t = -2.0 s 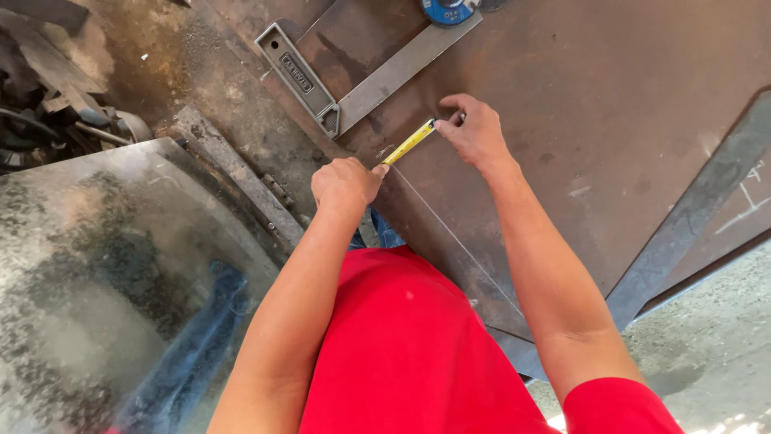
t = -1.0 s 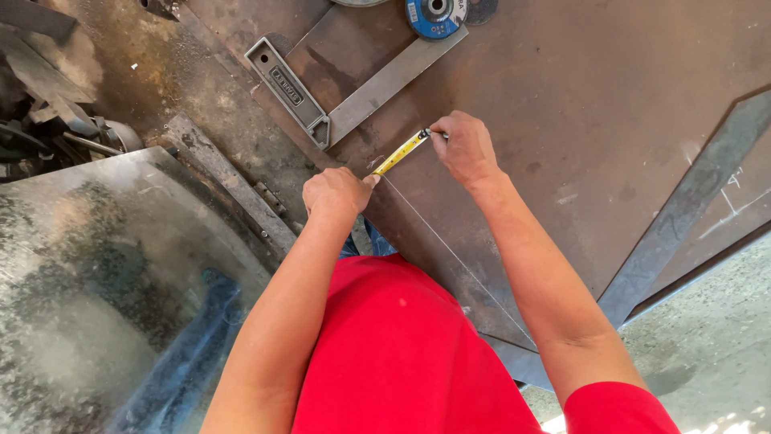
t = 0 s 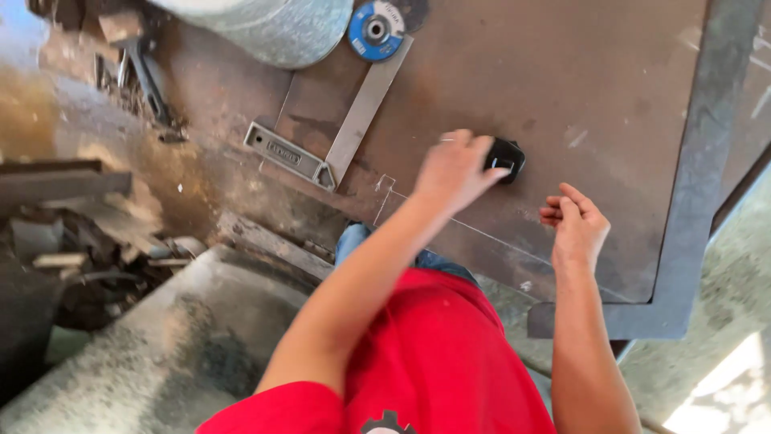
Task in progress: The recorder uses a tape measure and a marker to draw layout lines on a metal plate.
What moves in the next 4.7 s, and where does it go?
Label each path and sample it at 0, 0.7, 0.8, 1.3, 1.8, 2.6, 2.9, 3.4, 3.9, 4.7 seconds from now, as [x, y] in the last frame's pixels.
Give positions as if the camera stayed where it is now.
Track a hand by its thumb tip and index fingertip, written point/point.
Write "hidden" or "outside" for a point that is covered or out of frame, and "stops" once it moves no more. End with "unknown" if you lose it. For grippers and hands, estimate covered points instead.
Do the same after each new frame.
white-tipped chalk marker: [402, 221] [400, 286] hidden hidden hidden hidden hidden hidden hidden [406, 201]
steel try square with dark handle: [357, 130] [359, 174] [352, 194] [354, 220] [364, 212] [366, 207] stops
left hand: [504, 174]/[481, 148] [322, 233]/[328, 202] [316, 253]/[324, 225] [307, 280]/[311, 259] [358, 221]/[356, 233] [362, 217]/[346, 233] stops
right hand: [565, 200]/[562, 187] [406, 271]/[400, 267] [384, 270]/[376, 268] [354, 246]/[348, 257] [361, 242]/[351, 248] [363, 239]/[351, 241] [361, 239]/[350, 243] [362, 239]/[351, 240] [367, 251]/[366, 260] [400, 207]/[403, 198]

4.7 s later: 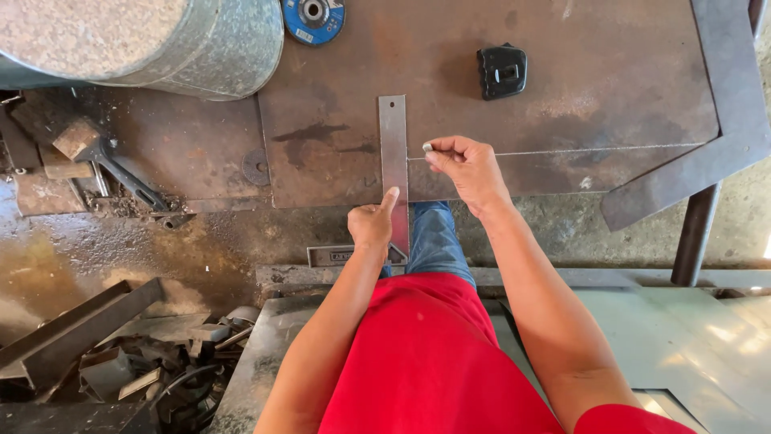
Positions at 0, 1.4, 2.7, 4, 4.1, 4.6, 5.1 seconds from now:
white-tipped chalk marker: [432, 149] [426, 118] [415, 158] [405, 79] [404, 79] [397, 83] [391, 80]
right hand: [430, 157]/[428, 149] [415, 123]/[417, 122] [412, 157]/[413, 154] [407, 80]/[403, 72] [404, 81]/[399, 74] [399, 85]/[396, 81] [391, 85]/[389, 82]

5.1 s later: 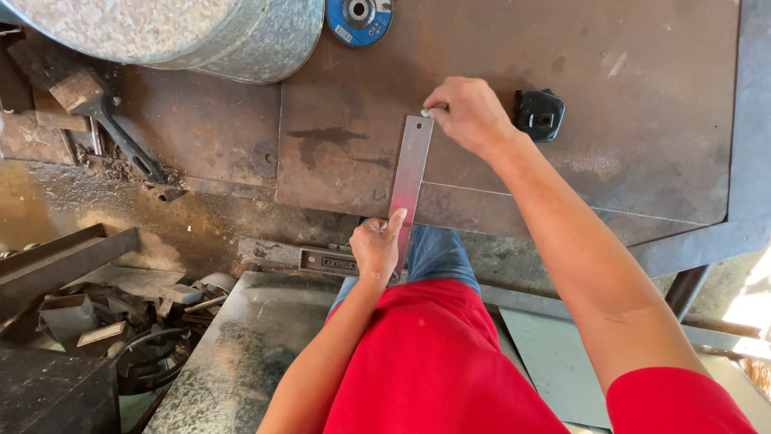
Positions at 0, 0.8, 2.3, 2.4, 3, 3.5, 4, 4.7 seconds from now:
white-tipped chalk marker: [432, 110] [443, 114] [428, 115] [428, 115] [453, 119] [448, 116] [442, 115] [434, 120]
steel try square with dark handle: [406, 193] [405, 193] [405, 195] [404, 195] [390, 194] stops
left hand: [403, 211]/[387, 233] [400, 213]/[384, 229] [402, 213]/[386, 234] [401, 213]/[386, 233] [387, 213]/[372, 228] [390, 206]/[373, 223] stops
right hand: [431, 115]/[430, 111] [440, 117]/[439, 109] [428, 117]/[425, 112] [429, 117]/[426, 111] [450, 124]/[454, 115] [443, 117]/[448, 111] [437, 118]/[442, 111] [429, 120]/[434, 116]

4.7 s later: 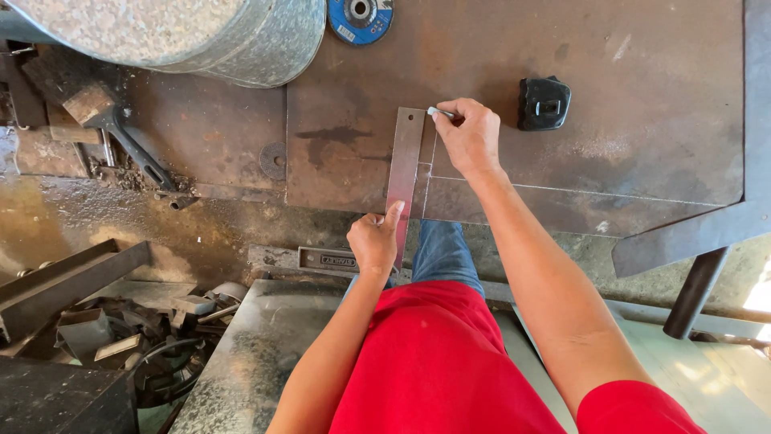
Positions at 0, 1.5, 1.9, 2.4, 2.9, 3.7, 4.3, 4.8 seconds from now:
white-tipped chalk marker: [441, 113] [437, 128] [480, 115] [544, 108] [465, 147] [468, 139] [468, 111] [476, 139]
steel try square with dark handle: [401, 186] [402, 187] [390, 188] [318, 243] [321, 266] [321, 270] stops
left hand: [400, 204]/[384, 225] [401, 204]/[384, 225] [389, 207]/[374, 222] [313, 265]/[301, 272] [315, 285]/[304, 294] [316, 288]/[307, 298] stops
right hand: [436, 114]/[441, 109] [432, 126]/[436, 123] [476, 114]/[479, 111] [539, 114]/[540, 103] [459, 147]/[464, 145] [465, 136]/[470, 139] [460, 109]/[466, 109] [471, 135]/[477, 136]

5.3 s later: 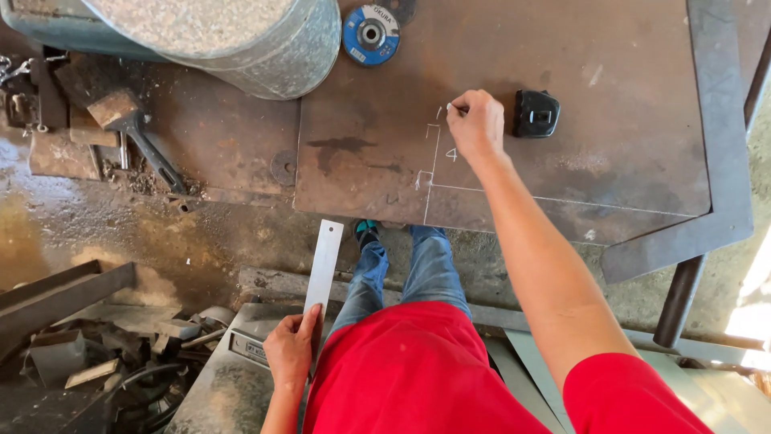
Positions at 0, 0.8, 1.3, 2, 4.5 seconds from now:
white-tipped chalk marker: [457, 110] [424, 130] [423, 130] [428, 134] [624, 88]
large dark L-shaped metal template: [720, 96] [720, 96] [720, 96] [720, 96] [686, 137]
right hand: [451, 106]/[458, 107] [418, 127]/[424, 129] [420, 127]/[424, 128] [424, 134]/[428, 131] [637, 83]/[649, 78]

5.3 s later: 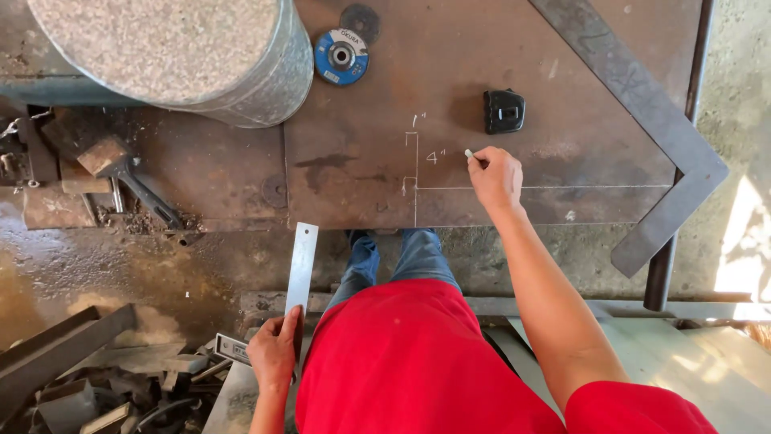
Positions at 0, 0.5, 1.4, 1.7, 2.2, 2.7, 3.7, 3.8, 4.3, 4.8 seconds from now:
white-tipped chalk marker: [475, 157] [413, 153] [409, 149] [396, 141] [394, 145] [402, 144] [427, 255] [437, 248] [619, 267] [663, 234]
steel try square with dark handle: [298, 291] [296, 287] [296, 291] [299, 290] [298, 291] [298, 290] [307, 283] [305, 282] [310, 268] [364, 264]
large dark L-shaped metal template: [630, 84] [630, 84] [630, 84] [630, 84] [630, 84] [630, 84] [630, 84] [630, 84] [653, 109] [619, 79]
left hand: [295, 310]/[286, 321] [292, 306]/[284, 316] [293, 309]/[284, 320] [294, 309]/[288, 320] [295, 310]/[288, 322] [295, 309]/[289, 321] [300, 302]/[293, 309] [299, 303]/[289, 309] [304, 287]/[292, 296] [361, 284]/[344, 292]
right hand: [471, 157]/[477, 159] [408, 152]/[416, 155] [404, 149]/[412, 154] [393, 141]/[400, 145] [390, 145]/[396, 149] [398, 142]/[404, 149] [423, 256]/[429, 257] [434, 248]/[440, 250] [618, 264]/[616, 270] [667, 233]/[661, 241]

